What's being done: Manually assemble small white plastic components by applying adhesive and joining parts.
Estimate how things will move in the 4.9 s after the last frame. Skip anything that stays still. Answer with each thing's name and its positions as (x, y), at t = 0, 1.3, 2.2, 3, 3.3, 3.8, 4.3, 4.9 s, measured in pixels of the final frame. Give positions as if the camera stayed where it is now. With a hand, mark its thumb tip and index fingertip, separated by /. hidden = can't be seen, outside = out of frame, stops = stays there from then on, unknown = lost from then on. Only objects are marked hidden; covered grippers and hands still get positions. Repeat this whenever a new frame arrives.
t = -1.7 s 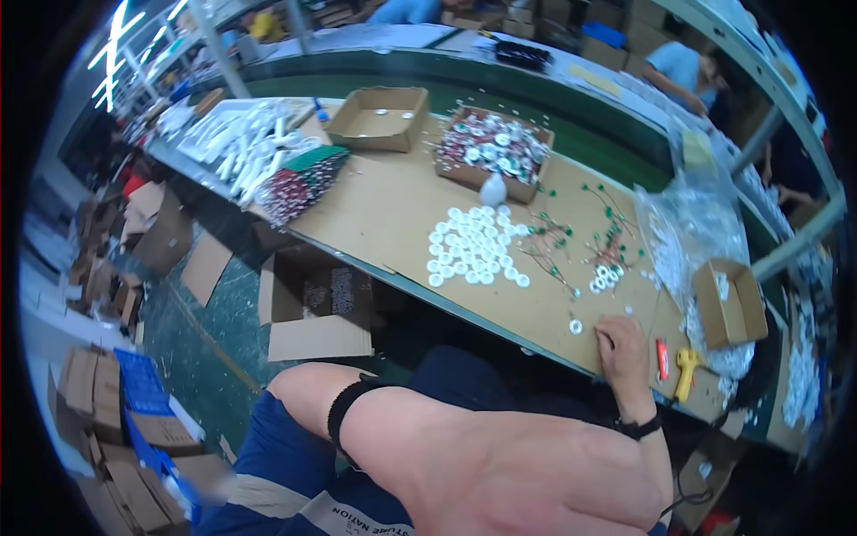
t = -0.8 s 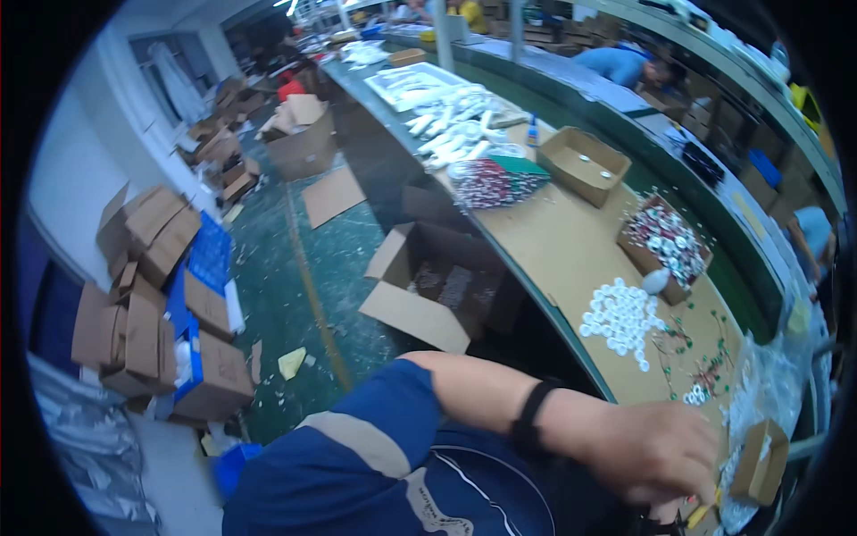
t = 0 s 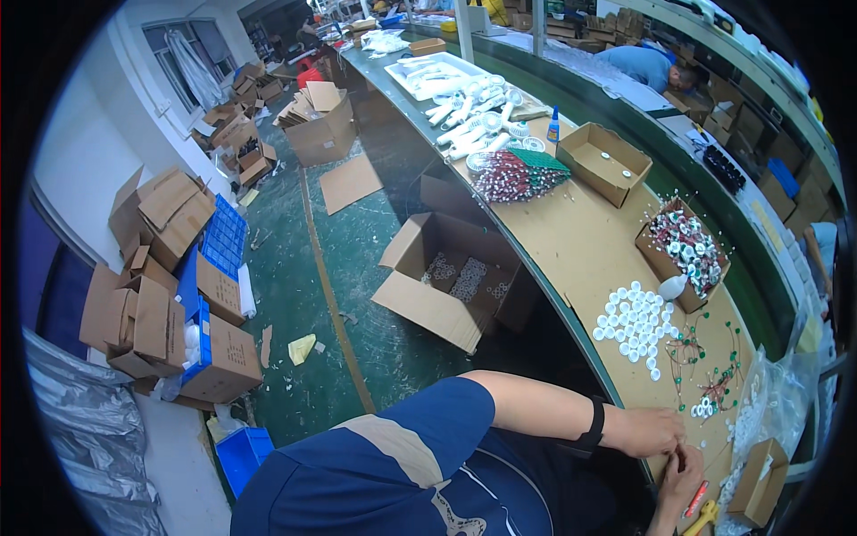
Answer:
white plastic ring: hidden (656, 436) (656, 437) (654, 438) (654, 440) (660, 435) (658, 408) (655, 374)
small white plastic disc: hidden (672, 453) (660, 439) (657, 440) (656, 441) (661, 435) (659, 408) (655, 374)
left hand: (661, 455)/(661, 454) (650, 431)/(675, 430) (650, 434)/(685, 425) (650, 435)/(678, 430) (652, 434)/(678, 430) (654, 437)/(676, 433) (651, 388)/(666, 385) (674, 461)/(694, 456)
right hand: (676, 457)/(680, 448) (667, 459)/(674, 448) (657, 445)/(662, 432) (654, 446)/(659, 433) (654, 446)/(658, 434) (673, 450)/(675, 442) (720, 439)/(728, 419) (700, 457)/(711, 440)

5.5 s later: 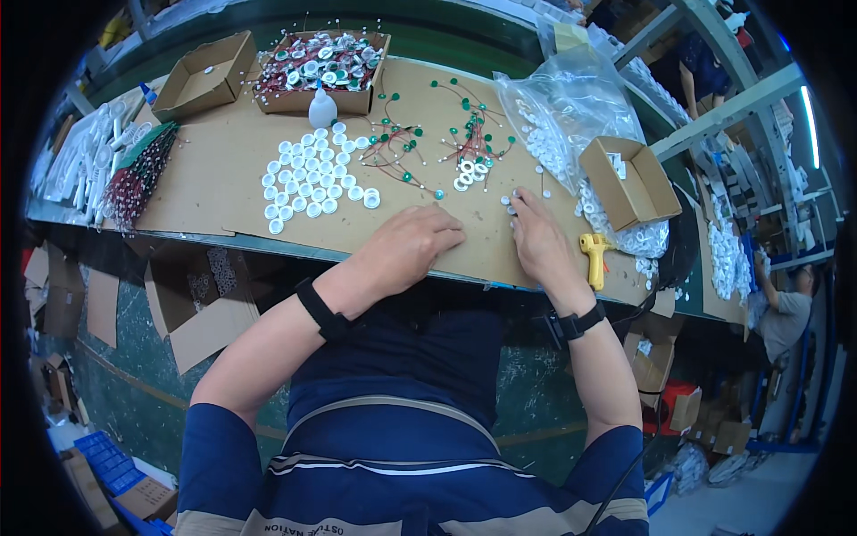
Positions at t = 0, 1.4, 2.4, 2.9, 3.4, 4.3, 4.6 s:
small white plastic disc: hidden (440, 229) (445, 237) (446, 240) (452, 242) stops
small white plastic disc: hidden hidden (492, 239) (461, 238) stops
left hand: (442, 249)/(457, 238) (435, 238)/(454, 218) (439, 242)/(464, 221) (440, 243)/(464, 217) stops
right hand: (516, 222)/(513, 198) (502, 229)/(503, 221) (495, 246)/(492, 231) (466, 244)/(463, 231) stops

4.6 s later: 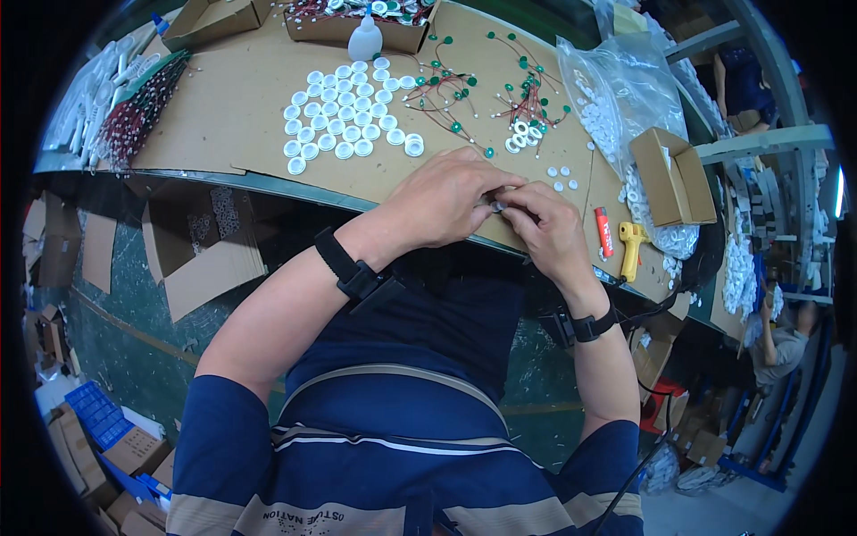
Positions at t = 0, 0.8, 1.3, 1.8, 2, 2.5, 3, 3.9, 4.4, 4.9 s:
small white plastic disc: (495, 205) (497, 208) (497, 211) (496, 213) (497, 212) (495, 216) (495, 214) (530, 185) hidden hidden
small white plastic disc: (501, 206) (506, 210) (508, 211) (507, 211) (507, 212) (507, 213) (507, 212) (525, 215) (528, 190) (531, 201)
left hand: (484, 207)/(517, 180) (484, 211)/(518, 181) (487, 213)/(520, 185) (485, 212)/(519, 188) (483, 213)/(519, 187) (481, 211)/(518, 187) (484, 216)/(520, 189) (526, 167)/(536, 156) (504, 164)/(512, 157) (508, 162)/(514, 155)
right hand: (507, 211)/(502, 196) (511, 218)/(508, 201) (510, 220)/(509, 203) (512, 222)/(512, 206) (512, 221)/(512, 204) (510, 221)/(511, 207) (510, 220)/(512, 207) (526, 219)/(529, 208) (530, 196)/(533, 187) (532, 206)/(536, 196)

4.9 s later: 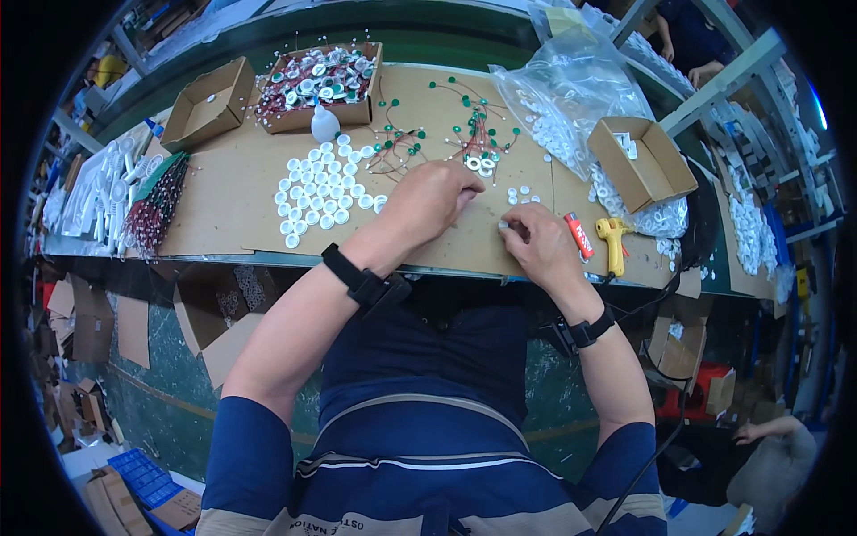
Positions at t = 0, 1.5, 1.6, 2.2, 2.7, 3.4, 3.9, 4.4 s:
small white plastic disc: (503, 225) (469, 239) (469, 238) (468, 238) (471, 237) (475, 235) (473, 236) (467, 239)
left hand: (470, 197)/(475, 189) (458, 242)/(475, 211) stops
right hand: (505, 230)/(508, 220) (477, 242)/(470, 228) stops

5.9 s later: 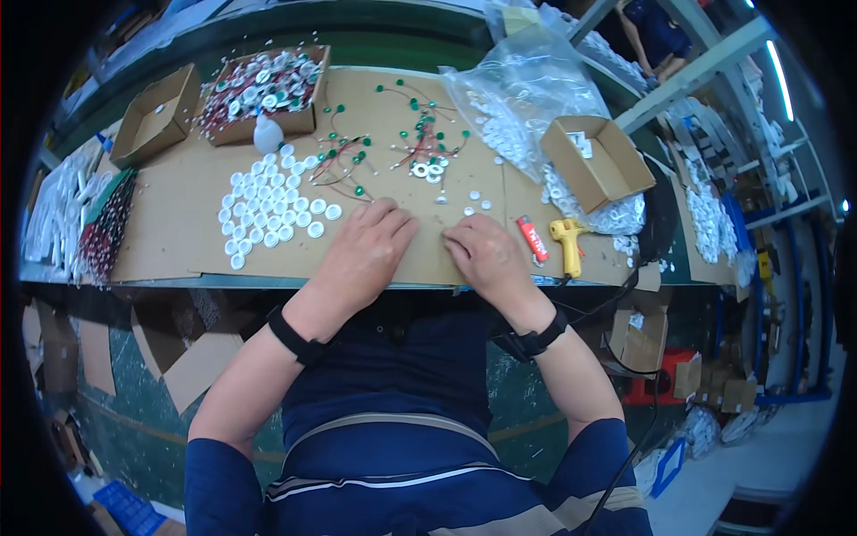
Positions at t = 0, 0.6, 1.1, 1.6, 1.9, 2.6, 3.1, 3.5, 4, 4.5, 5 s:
small white plastic disc: hidden (453, 244) (452, 243) (427, 240) stops
right hand: (453, 243)/(452, 235) (455, 252)/(451, 235) (453, 250)/(451, 236) (430, 246)/(426, 233) stops

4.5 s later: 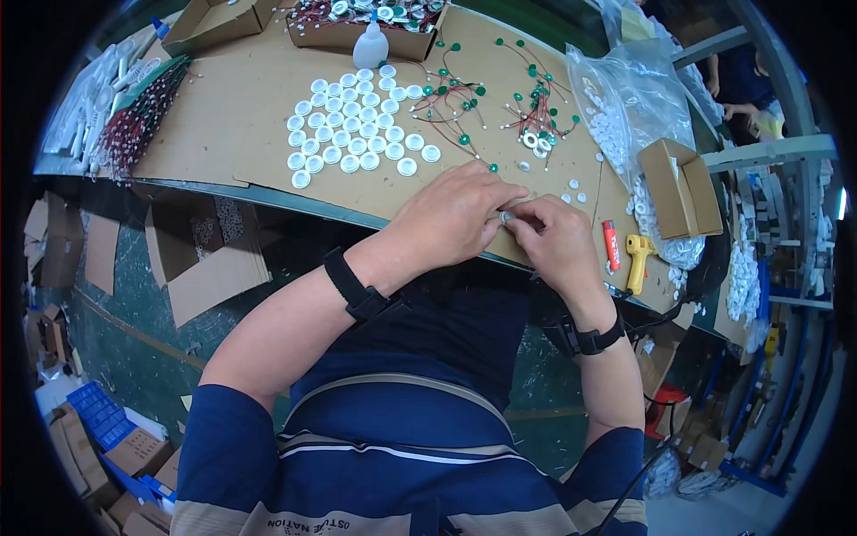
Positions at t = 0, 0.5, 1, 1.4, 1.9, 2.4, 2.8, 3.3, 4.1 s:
white plastic ring: (505, 217) (504, 217) (503, 217) (504, 217) (502, 218) (508, 225) hidden hidden (419, 157)
small white plastic disc: (506, 217) (505, 217) (504, 217) (506, 217) (502, 218) (508, 225) hidden hidden (419, 157)
left hand: (494, 220)/(523, 192) (496, 221)/(522, 193) (493, 220)/(520, 192) (495, 220)/(520, 192) (493, 220)/(519, 192) (497, 230)/(519, 208) (488, 231)/(494, 220) (428, 168)/(430, 156) (524, 164)/(532, 158)
right hand: (513, 221)/(513, 211) (507, 223)/(510, 212) (510, 223)/(508, 211) (511, 222)/(508, 209) (514, 225)/(508, 209) (526, 220)/(520, 209) (570, 204)/(569, 194) (531, 186)/(525, 170) (524, 219)/(525, 208)

